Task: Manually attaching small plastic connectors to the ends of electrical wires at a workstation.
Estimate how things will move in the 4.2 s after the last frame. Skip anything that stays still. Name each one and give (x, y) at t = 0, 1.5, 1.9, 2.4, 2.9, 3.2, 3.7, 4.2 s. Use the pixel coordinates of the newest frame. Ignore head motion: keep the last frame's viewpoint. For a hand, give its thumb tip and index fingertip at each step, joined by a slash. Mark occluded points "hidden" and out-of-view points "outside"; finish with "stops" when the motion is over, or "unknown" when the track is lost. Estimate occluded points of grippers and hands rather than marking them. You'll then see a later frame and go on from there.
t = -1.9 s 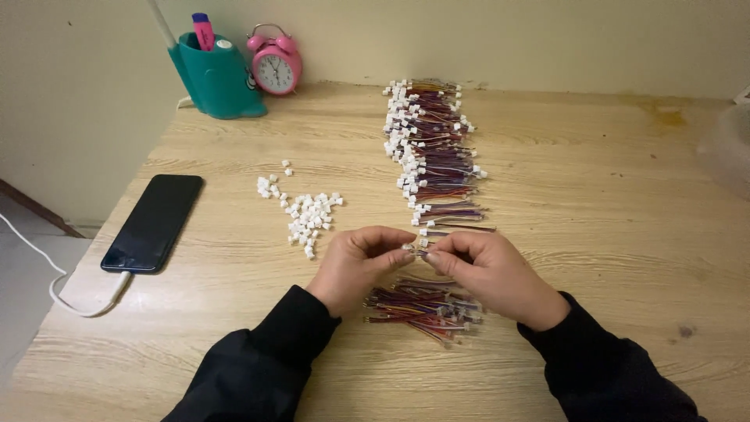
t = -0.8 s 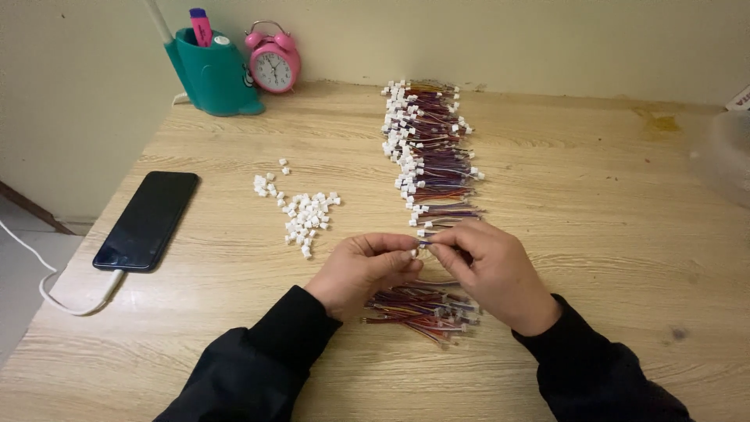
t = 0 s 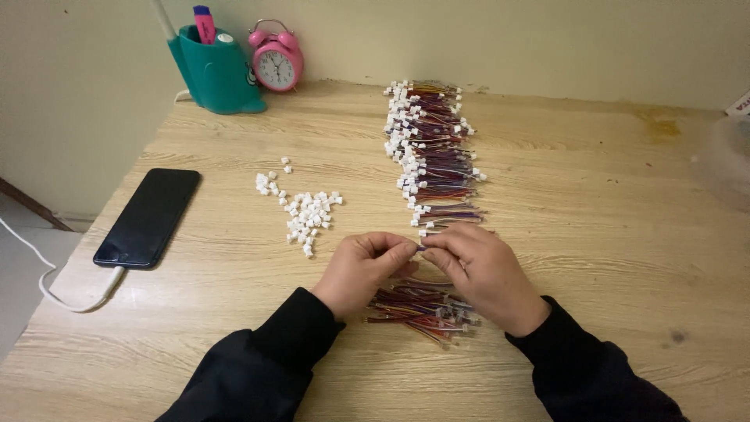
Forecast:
small white plastic connector: hidden (415, 255) (418, 258) (421, 243) stops
short purple wire pair: (421, 247) (427, 257) (428, 260) (431, 242) (435, 239) (434, 244) (441, 247) (441, 247)
short purple and pink wire pair: (431, 282) (431, 282) (431, 282) (431, 282) (431, 282) (431, 282) (428, 284) (431, 258)
left hand: (415, 247)/(416, 249) (410, 253)/(417, 246) (413, 257)/(418, 250) (370, 226)/(376, 213) (331, 234)/(330, 226) (326, 228)/(330, 226) (323, 229)/(324, 225) (376, 237)/(387, 232)
right hand: (429, 249)/(423, 245) (436, 260)/(439, 266) (432, 261)/(435, 269) (435, 248)/(433, 251) (442, 245)/(442, 243) (445, 247)/(439, 240) (446, 288)/(452, 285) (453, 271)/(461, 270)

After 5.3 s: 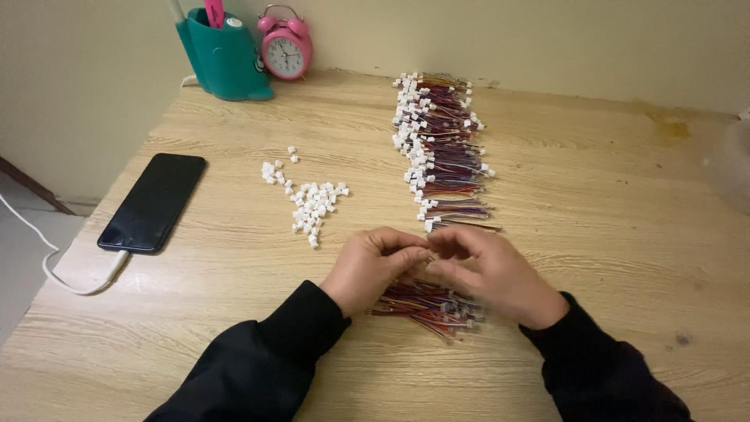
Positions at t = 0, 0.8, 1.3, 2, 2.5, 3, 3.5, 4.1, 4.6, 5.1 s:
left hand: (428, 252)/(426, 244) (423, 245)/(423, 239) (424, 246)/(421, 243) (422, 240)/(418, 242) (420, 237)/(421, 239) (418, 236)/(419, 239) (423, 241)/(422, 239) (420, 239)/(423, 236) (420, 247)/(420, 242) (419, 247)/(420, 242)
right hand: (426, 264)/(420, 250) (435, 252)/(428, 247) (439, 252)/(430, 248) (429, 250)/(423, 254) (432, 248)/(422, 247) (434, 250)/(426, 249) (431, 249)/(424, 250) (440, 251)/(432, 249) stops

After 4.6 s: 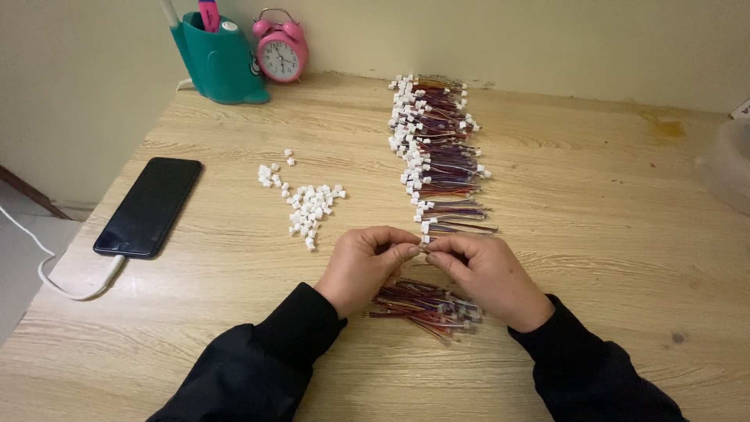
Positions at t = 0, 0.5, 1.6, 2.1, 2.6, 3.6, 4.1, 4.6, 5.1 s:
right hand: (433, 252)/(423, 249) (432, 253)/(422, 253) (434, 253)/(428, 257) (437, 249)/(432, 259) (432, 252)/(429, 266) (434, 252)/(431, 264) (434, 260)/(432, 271) stops

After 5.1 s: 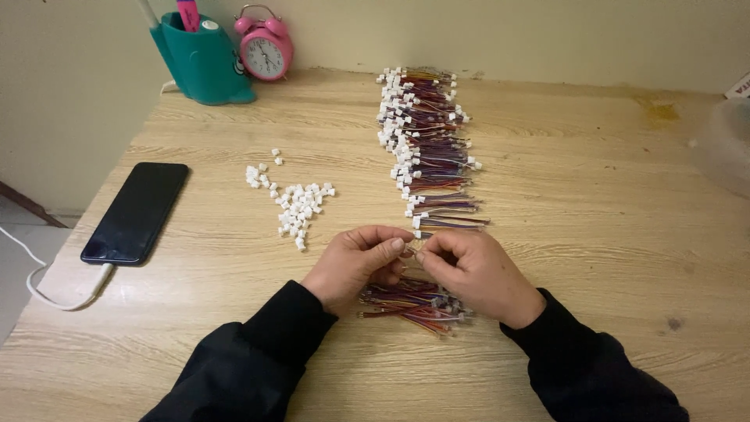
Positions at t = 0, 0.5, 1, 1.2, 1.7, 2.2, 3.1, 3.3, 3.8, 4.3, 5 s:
small white plastic connector: (407, 246) (406, 247) (409, 250) (409, 252) (414, 236) stops
short purple and pink wire pair: (416, 251) (416, 253) (416, 252) (417, 254) (426, 239) (429, 233) (449, 238) (449, 238) (449, 238) (449, 238) hidden
short dark red wire pair: hidden hidden hidden hidden hidden hidden (391, 279) (391, 279) (391, 279) (389, 278) (413, 241)
left hand: (402, 243)/(409, 239) (401, 241)/(409, 238) (403, 246)/(409, 241) (404, 248)/(411, 242) (395, 229)/(400, 210) (311, 210)/(311, 202) (332, 192)/(331, 194) (333, 195)/(333, 198) (332, 196)/(329, 196) (369, 213)/(376, 205) (387, 229)/(389, 229)
right hand: (419, 254)/(424, 266) (421, 259)/(425, 271) (421, 259)/(425, 269) (421, 262)/(424, 271) (428, 238)/(421, 249) (434, 233)/(435, 220) (418, 285)/(425, 284) (419, 281)/(427, 280) (443, 295)/(444, 288) (405, 287)/(409, 281) (432, 253)/(428, 254)

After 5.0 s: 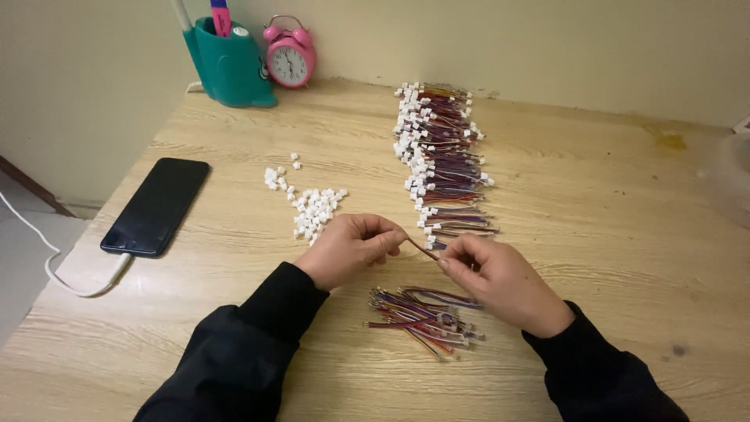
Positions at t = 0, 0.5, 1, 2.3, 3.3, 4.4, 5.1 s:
short dark red wire pair: (427, 252) (430, 253) (434, 234) (422, 243) (432, 245) (438, 253) (438, 255)
left hand: (403, 238)/(404, 239) (416, 250)/(418, 252) (408, 235)/(408, 229) (426, 243)/(423, 248) (416, 243)/(422, 235) (419, 257)/(425, 241) (420, 259)/(428, 242)
right hand: (446, 265)/(441, 266) (439, 260)/(432, 253) (452, 251)/(441, 244) (437, 261)/(435, 263) (443, 251)/(438, 251) (451, 255)/(446, 260) (451, 259)/(445, 262)

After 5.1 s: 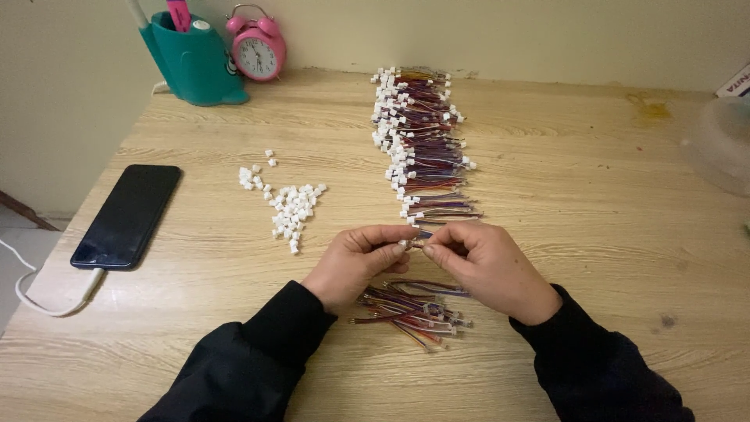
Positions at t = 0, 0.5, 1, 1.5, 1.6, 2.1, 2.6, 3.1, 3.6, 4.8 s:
short reddish wire pair: (422, 282) (422, 282) (422, 282) (422, 282) (428, 284) (409, 263) (410, 227) (417, 228) (415, 236) (408, 249)
left hand: (404, 249)/(411, 231) (404, 252)/(415, 237) (407, 252)/(417, 233) (405, 286)/(398, 276) (403, 283)/(397, 275) (396, 255)/(394, 254) (383, 221)/(384, 218) (390, 222)/(393, 208) (400, 240)/(403, 239) (410, 252)/(407, 250)
right hand: (432, 248)/(427, 252) (427, 251)/(426, 255) (425, 252)/(420, 256) (425, 243)/(425, 238) (424, 238)/(425, 233) (421, 258)/(418, 259) (437, 228)/(427, 232) (439, 228)/(428, 226) (430, 235)/(420, 232) (425, 245)/(418, 245)

